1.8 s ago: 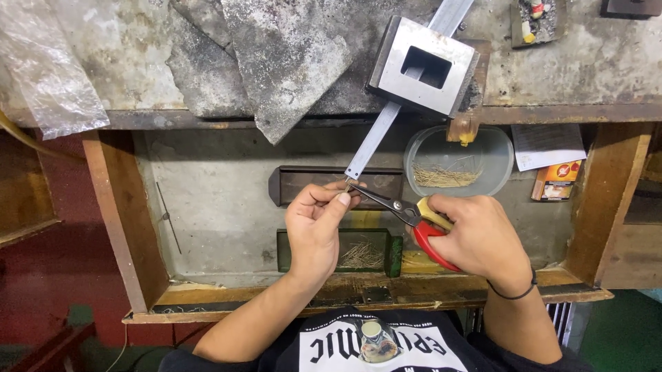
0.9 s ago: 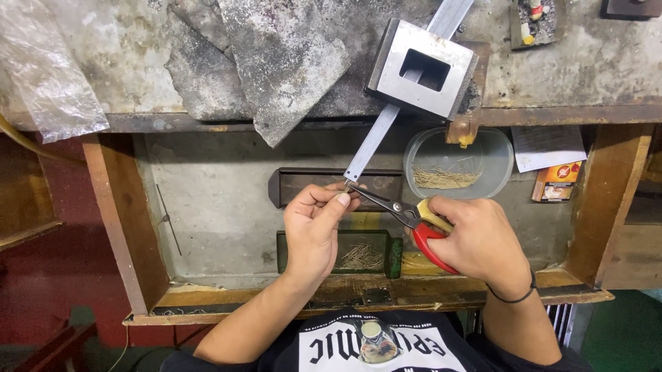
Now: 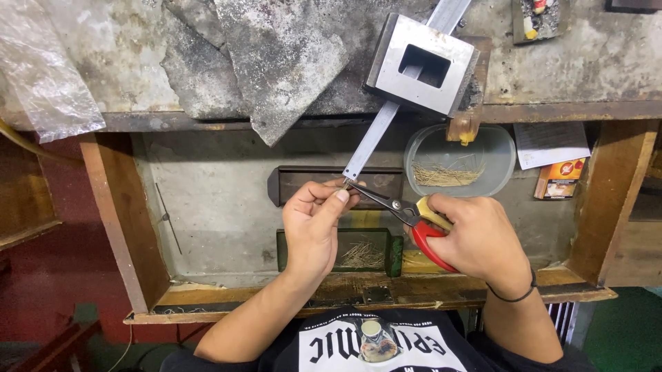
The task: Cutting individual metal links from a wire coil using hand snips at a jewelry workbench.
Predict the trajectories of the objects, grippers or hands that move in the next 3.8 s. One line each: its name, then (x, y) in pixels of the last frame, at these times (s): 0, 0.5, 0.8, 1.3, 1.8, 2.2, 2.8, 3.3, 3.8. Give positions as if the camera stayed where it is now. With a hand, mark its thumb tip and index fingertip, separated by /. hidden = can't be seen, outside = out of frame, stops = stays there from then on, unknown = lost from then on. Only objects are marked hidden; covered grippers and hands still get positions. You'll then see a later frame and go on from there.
snips with red and yellow handles: (411, 215) (410, 215) (417, 215) (443, 205) (444, 213) (421, 223) (411, 222) (404, 218) (402, 212)
right hand: (428, 233)/(432, 222) (427, 234)/(433, 221) (430, 229)/(439, 222) (438, 221)/(479, 222) (439, 233)/(481, 229) (416, 242)/(436, 234) (401, 247)/(415, 236) (393, 240)/(403, 232) (393, 236)/(411, 229)

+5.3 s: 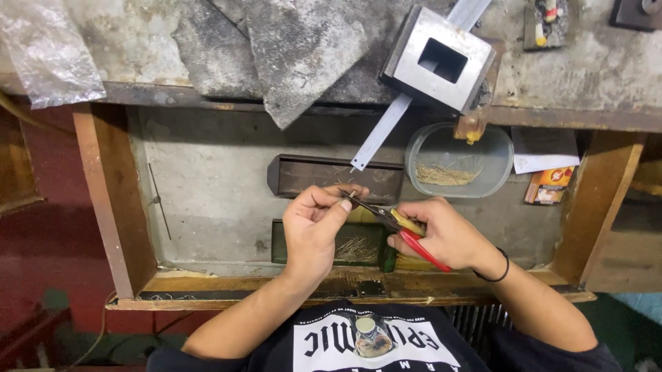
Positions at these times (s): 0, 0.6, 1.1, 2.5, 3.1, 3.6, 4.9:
snips with red and yellow handles: (393, 222) (388, 237) (383, 235) (402, 224) (419, 215) (419, 215) outside
small bunch of gold wire pieces: (350, 197) (349, 209) (348, 209) (339, 202) (346, 220) hidden hidden
left hand: (351, 202)/(344, 205) (349, 213)/(342, 217) (349, 214)/(340, 217) (336, 205)/(335, 202) (346, 226)/(345, 219) (358, 250)/(360, 245) (423, 168)/(428, 173)
right hand: (390, 243)/(409, 242) (391, 254)/(404, 252) (382, 252)/(397, 251) (399, 241)/(422, 249) (420, 228)/(436, 236) (420, 235)/(442, 238) (631, 199)/(621, 202)

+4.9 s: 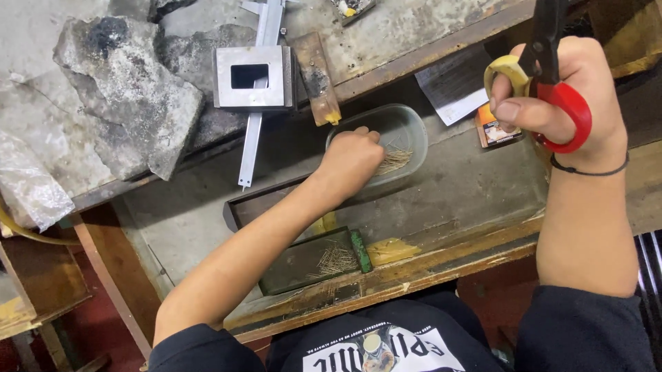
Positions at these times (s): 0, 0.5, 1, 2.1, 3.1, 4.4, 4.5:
snips with red and yellow handles: (540, 68) (520, 69) (514, 71) (376, 171) (294, 242) (287, 251) (291, 251)
small bunch of gold wire pieces: hidden hidden hidden (333, 202) (275, 221) (269, 218) (268, 218)
left hand: (360, 160)/(363, 162) (346, 159)/(363, 155) (365, 149)/(368, 152) (329, 207)/(331, 200) (273, 220)/(281, 212) (271, 221)/(276, 210) (270, 222)/(274, 210)
right hand: (492, 101)/(494, 108) (478, 102)/(486, 110) (471, 108)/(486, 114) (341, 203)/(357, 191) (271, 236)/(282, 234) (265, 233)/(273, 233) (267, 233)/(275, 232)

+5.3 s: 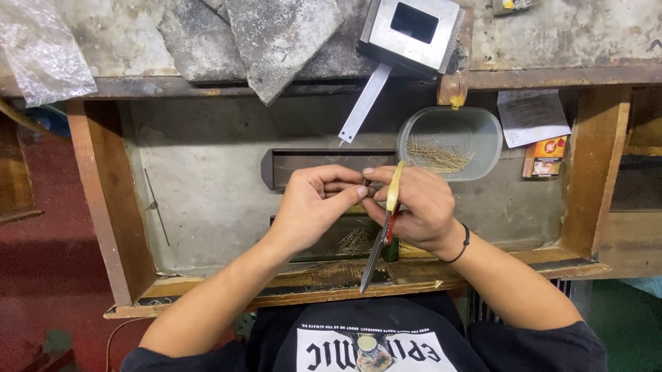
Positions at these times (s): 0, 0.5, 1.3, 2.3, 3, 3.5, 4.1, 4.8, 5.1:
snips with red and yellow handles: (387, 221) (410, 172) (395, 131) (431, 146) (406, 157) (409, 191) (403, 185) (400, 179) (398, 179)
small bunch of gold wire pieces: (366, 185) (360, 180) (352, 164) (340, 152) stops
left hand: (365, 189)/(370, 176) (355, 186)/(359, 176) (348, 173)/(343, 177) (340, 162)/(333, 168) stops
right hand: (361, 195)/(375, 199) (363, 184)/(380, 178) (355, 162)/(367, 151) (392, 163)/(405, 161) (396, 169)/(419, 150) (406, 215)/(420, 206) (396, 209)/(414, 198) (393, 201)/(406, 193) (391, 202)/(405, 193)

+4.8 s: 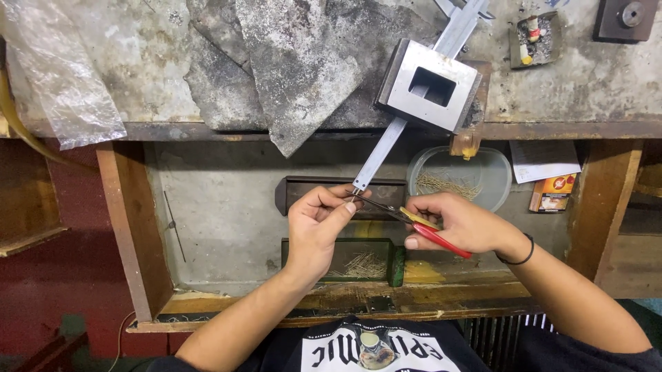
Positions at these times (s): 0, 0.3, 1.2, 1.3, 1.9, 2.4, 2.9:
snips with red and yellow handles: (412, 220) (410, 220) (392, 251) (391, 253) (391, 249) (407, 240) (433, 243)
small bunch of gold wire pieces: (355, 195) (354, 195) (346, 231) (346, 234) (346, 229) (342, 244) hidden
left hand: (355, 205)/(346, 209) (354, 205)/(345, 209) (347, 237)/(337, 241) (347, 238)/(337, 244) (346, 234)/(338, 239) (342, 250)/(337, 253) (363, 274)/(367, 268)
right hand: (404, 243)/(417, 233) (402, 244)/(415, 233) (394, 273)/(413, 269) (393, 274)/(411, 271) (393, 267)/(408, 268) (403, 256)/(426, 262) (432, 259)/(450, 257)

